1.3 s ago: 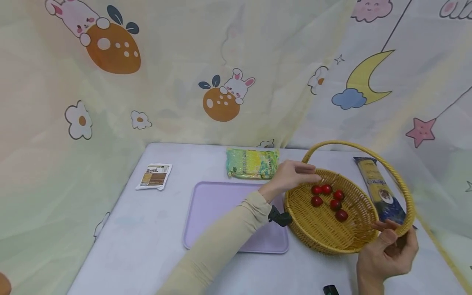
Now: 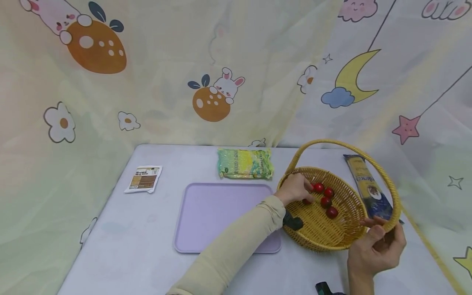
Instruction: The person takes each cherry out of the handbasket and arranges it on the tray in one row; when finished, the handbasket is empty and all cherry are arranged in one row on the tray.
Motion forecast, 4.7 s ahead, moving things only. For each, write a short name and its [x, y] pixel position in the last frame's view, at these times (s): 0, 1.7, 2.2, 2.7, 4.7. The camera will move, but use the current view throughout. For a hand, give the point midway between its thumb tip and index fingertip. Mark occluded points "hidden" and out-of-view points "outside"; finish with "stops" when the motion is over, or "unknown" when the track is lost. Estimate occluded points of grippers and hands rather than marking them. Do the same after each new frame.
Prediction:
red cherry: [307, 200] [197, 201] [191, 213] hidden [190, 215]
left hand: [317, 195] [202, 201] [196, 212] [215, 198] [319, 188]

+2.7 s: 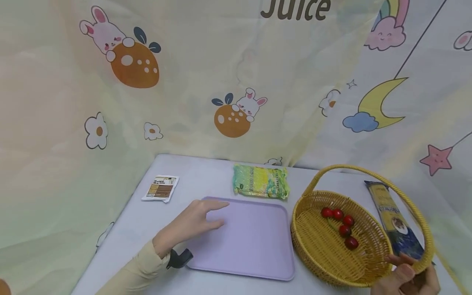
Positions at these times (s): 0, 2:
left hand: [229, 215] [337, 212]

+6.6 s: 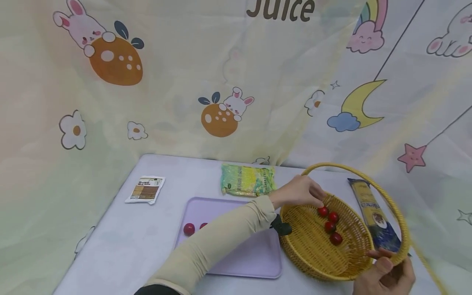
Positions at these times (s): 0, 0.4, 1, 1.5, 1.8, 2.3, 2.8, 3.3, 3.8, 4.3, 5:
red cherry: [322, 211] [322, 211] [324, 209] [317, 206] [312, 204] [304, 201] [249, 211] [223, 223] [220, 226] [219, 230] [219, 230]
left hand: [329, 203] [340, 207] [333, 211] [332, 211] [332, 209] [313, 205] [256, 213] [230, 225] [227, 229] [249, 214] [313, 206]

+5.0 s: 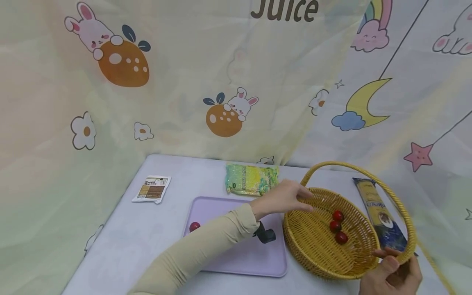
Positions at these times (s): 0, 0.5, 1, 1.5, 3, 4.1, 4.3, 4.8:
red cherry: [338, 216] [338, 216] [338, 216] [337, 217] [316, 212] [239, 230] stops
left hand: [318, 205] [347, 210] [349, 213] [345, 221] [322, 215] [243, 235] [243, 233] [278, 215]

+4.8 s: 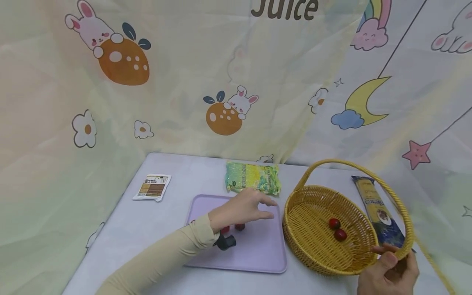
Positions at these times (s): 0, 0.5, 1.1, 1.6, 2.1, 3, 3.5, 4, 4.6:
red cherry: [334, 224] [334, 224] [334, 224] [334, 224] [328, 219] [316, 209] [274, 208] [260, 220] [253, 225]
left hand: [279, 213] [334, 211] [348, 212] [346, 222] [342, 230] [323, 212] [282, 210] [264, 226] [259, 229]

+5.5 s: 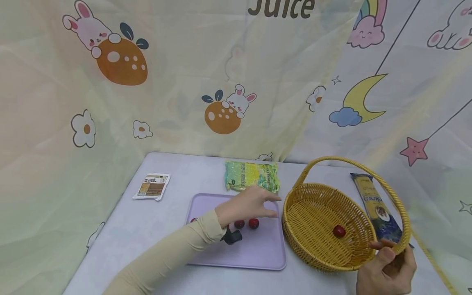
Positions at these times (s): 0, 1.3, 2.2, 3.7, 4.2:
red cherry: [339, 231] [339, 231] hidden [270, 209] [271, 219]
left hand: [283, 210] [357, 224] [350, 234] [281, 217] [280, 226]

